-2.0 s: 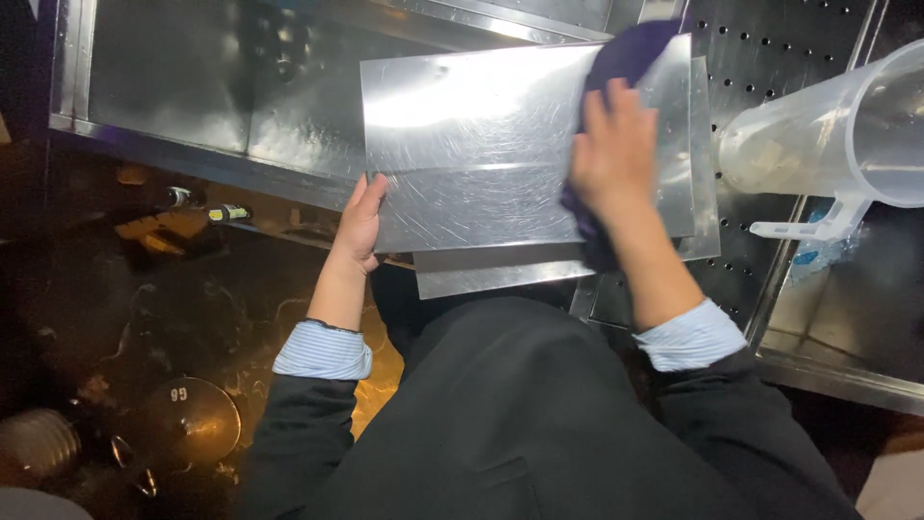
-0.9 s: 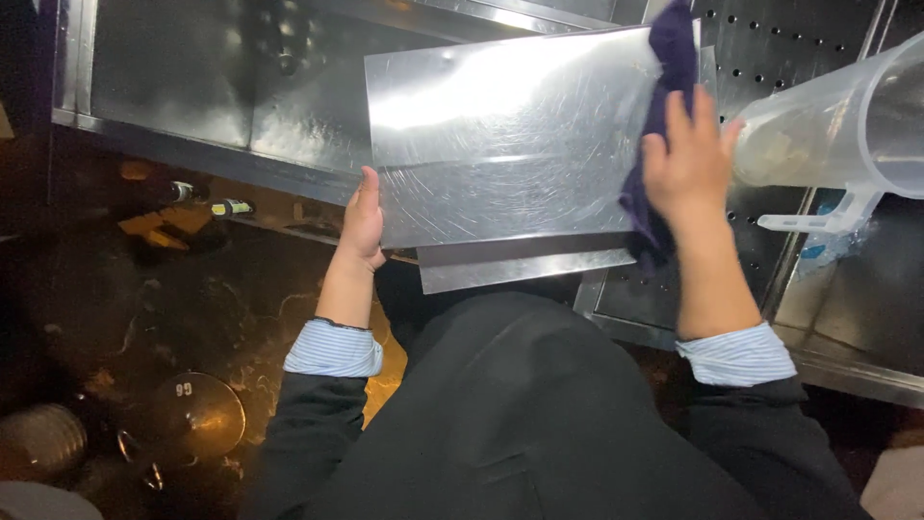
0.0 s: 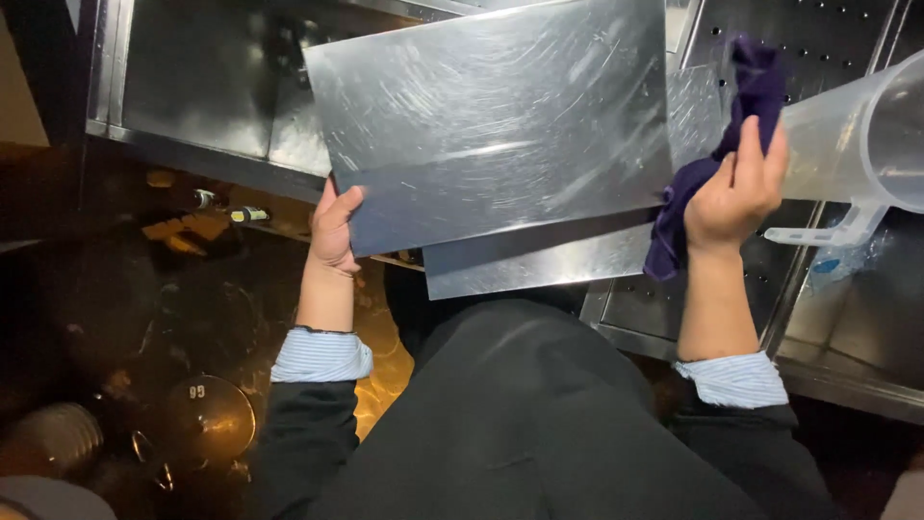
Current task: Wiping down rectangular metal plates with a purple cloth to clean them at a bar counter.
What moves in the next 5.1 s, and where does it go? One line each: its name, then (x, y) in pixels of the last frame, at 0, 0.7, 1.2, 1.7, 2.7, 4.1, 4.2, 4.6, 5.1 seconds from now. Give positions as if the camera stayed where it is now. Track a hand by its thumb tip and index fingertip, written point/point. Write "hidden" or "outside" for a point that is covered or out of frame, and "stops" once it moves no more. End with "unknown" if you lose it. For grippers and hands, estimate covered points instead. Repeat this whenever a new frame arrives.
purple cloth: (722, 144) (439, 211) (602, 122) (671, 104) (523, 179) (681, 107) (705, 90) (724, 66) (729, 131)
rectangular steel plate: (498, 123) (558, 120) (519, 133) (435, 139) (483, 118) (509, 156) (499, 152) (471, 126) (512, 51)
left hand: (361, 191)/(351, 164) (444, 195)/(446, 187) (423, 225)/(415, 203) (346, 275)/(331, 225) (415, 216)/(377, 263) (392, 222)/(383, 258) (387, 224)/(379, 254) (391, 202)/(386, 232) (458, 123)/(464, 135)
right hand: (739, 156)/(749, 124) (455, 260)/(441, 259) (620, 161)/(611, 126) (716, 105)/(723, 73) (533, 269)/(527, 256) (741, 97)/(758, 53) (767, 85)/(795, 45) (783, 50)/(815, 5) (773, 131)/(796, 90)

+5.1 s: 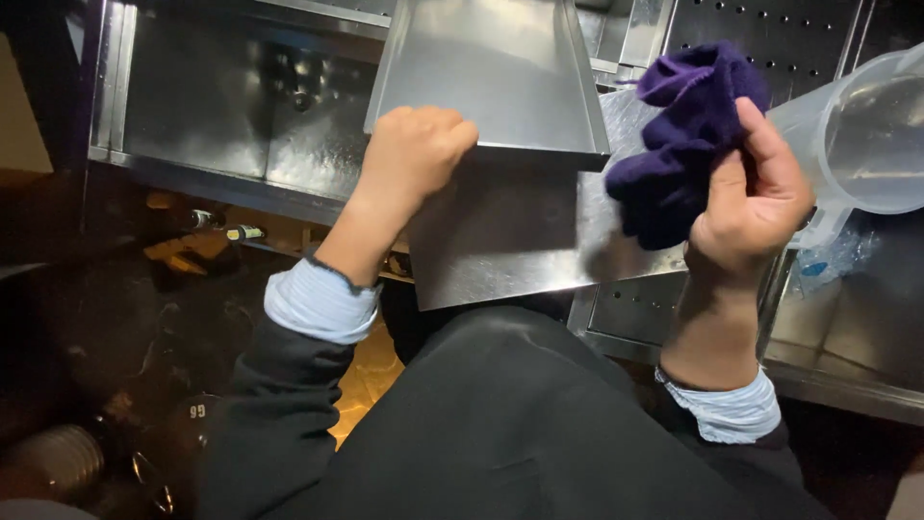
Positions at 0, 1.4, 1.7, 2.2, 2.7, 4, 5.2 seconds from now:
purple cloth: (684, 142) (472, 74) (483, 85) (667, 99) (521, 89) (467, 70) (560, 89)
rectangular steel plate: (484, 72) (557, 67) (553, 67) (544, 74) (571, 78) (590, 81) (512, 87)
left hand: (436, 141)/(441, 152) (451, 84)/(456, 64) (466, 98)/(455, 71) (468, 93)/(461, 83) (470, 94)/(463, 74) (456, 97)/(453, 84) (437, 107)/(450, 94)
right hand: (724, 141)/(742, 103) (463, 123)/(442, 122) (489, 142)/(473, 127) (672, 154)/(651, 125) (506, 127)/(496, 118) (464, 97)/(493, 95) (552, 106)/(581, 96)

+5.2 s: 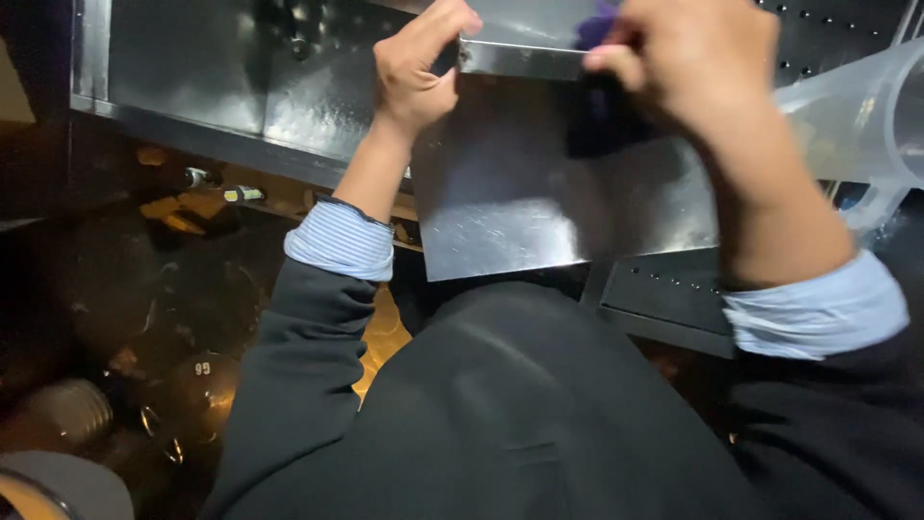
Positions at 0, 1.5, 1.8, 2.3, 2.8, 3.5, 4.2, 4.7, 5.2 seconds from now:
purple cloth: (599, 32) (466, 23) (491, 35) (496, 41) (577, 45) (720, 35) (705, 74) (668, 142) (641, 44)
rectangular steel plate: (549, 26) (622, 35) (634, 38) (645, 41) (563, 39) (606, 18) (584, 10) (576, 16) outside
left hand: (459, 48)/(477, 32) (466, 41)/(467, 17) (474, 51)/(477, 22) (485, 56)/(480, 25) (458, 45)/(466, 38) (490, 38)/(501, 24) (460, 24)/(461, 3) (468, 28)/(456, 2) (458, 28)/outside
right hand: (589, 52)/(623, 41) (471, 36)/(479, 24) (460, 60)/(503, 29) (465, 72)/(511, 33) (549, 64)/(577, 38) (713, 58)/(739, 43) (728, 79)/(742, 78) (697, 122)/(705, 115) (608, 47)/(625, 51)

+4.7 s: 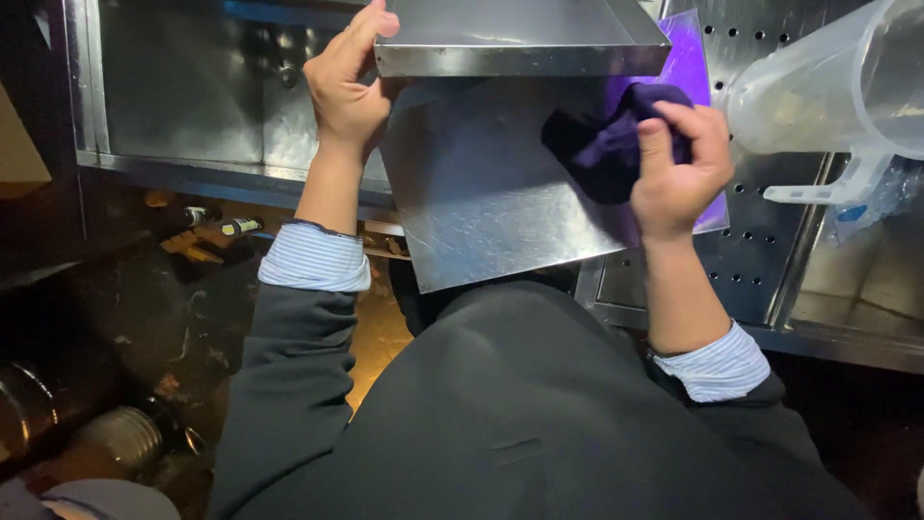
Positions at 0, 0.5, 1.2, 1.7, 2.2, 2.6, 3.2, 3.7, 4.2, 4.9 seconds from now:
purple cloth: (628, 137) (586, 44) (664, 148) (633, 162) (629, 173) (604, 198) (606, 234) (565, 248) (406, 205) (370, 175)
rectangular steel plate: (517, 26) (499, 8) (516, 2) outside (382, 71) (347, 197) (343, 243) (411, 220) (478, 192) (488, 190)
left hand: (413, 51)/(396, 29) (404, 52)/(394, 26) (388, 74)/(404, 17) (474, 35)/(480, 49) (303, 173)/(317, 192) (271, 328)/(281, 356) (235, 361)/(254, 368) (299, 265)/(297, 280) (337, 218)/(346, 217) (338, 185)/(329, 160)
right hand: (652, 115)/(661, 106) (550, 52)/(567, 55) (702, 105)/(709, 101) (670, 142)/(677, 132) (659, 160)/(677, 152) (635, 162)/(642, 150) (622, 200)/(683, 180) (632, 243)/(662, 233) (455, 251)/(477, 210) (348, 203)/(332, 169)

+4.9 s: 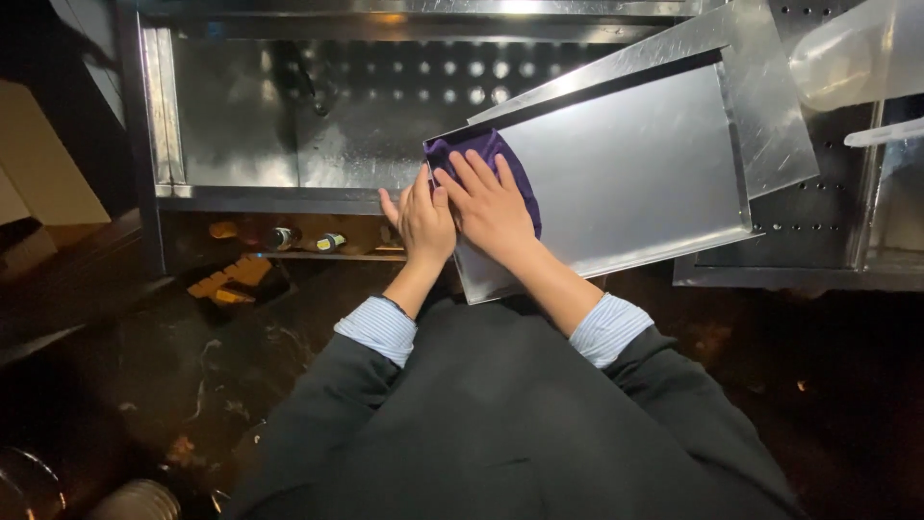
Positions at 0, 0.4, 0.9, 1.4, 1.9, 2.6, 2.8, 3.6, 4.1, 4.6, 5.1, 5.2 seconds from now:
purple cloth: (484, 170) (617, 123) (602, 142) (559, 167) (588, 163) (712, 139) (730, 123) (489, 164) (504, 248) (649, 215) (777, 197) (778, 218)
right hand: (453, 203)/(440, 171) (588, 139)/(594, 106) (568, 156)/(579, 122) (543, 201)/(551, 161) (561, 199)/(575, 169) (696, 179)/(704, 139) (714, 151)/(734, 109) (463, 197)/(443, 162) (490, 279)/(484, 281) (647, 260)/(642, 245) (811, 232)/(785, 211) (821, 244)/(801, 217)

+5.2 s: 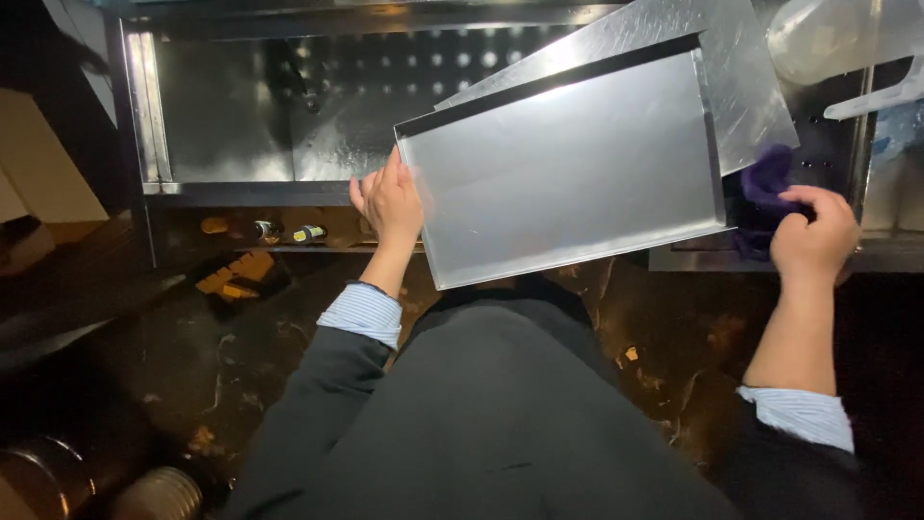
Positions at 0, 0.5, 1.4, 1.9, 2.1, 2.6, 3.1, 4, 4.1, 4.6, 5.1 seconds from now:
purple cloth: (768, 202) (790, 218) (790, 218) (790, 218) (790, 218) (790, 218) (790, 218) (790, 218) (790, 218) (790, 218) (806, 173)
rectangular steel plate: (560, 162) (566, 163) (540, 188) (408, 131) (352, 107) (320, 104) (297, 113) (253, 101) (261, 97) stops
rectangular steel plate: (733, 79) (733, 79) (733, 79) (733, 79) (733, 79) (733, 79) (733, 79) (733, 79) (733, 79) (733, 79) (666, 66)
left hand: (402, 171)/(398, 152) (396, 225)/(412, 200) (285, 228)/(289, 231) (154, 166)/(142, 148) (138, 177)/(131, 168) (149, 178)/(143, 167) (195, 188)/(173, 173) (219, 181)/(200, 164) (234, 174)/(215, 152) (486, 172)/(466, 148) (505, 147)/(477, 133)
right hand: (805, 227)/(784, 199) (741, 240)/(740, 205) (773, 160)/(751, 83) (525, 97)/(525, 86) (517, 86)/(516, 82) (448, 75)/(453, 68) (408, 77)/(414, 73) (376, 72)/(393, 61) (404, 95)/(417, 73) (716, 133)/(721, 112) (819, 184)/(828, 147)

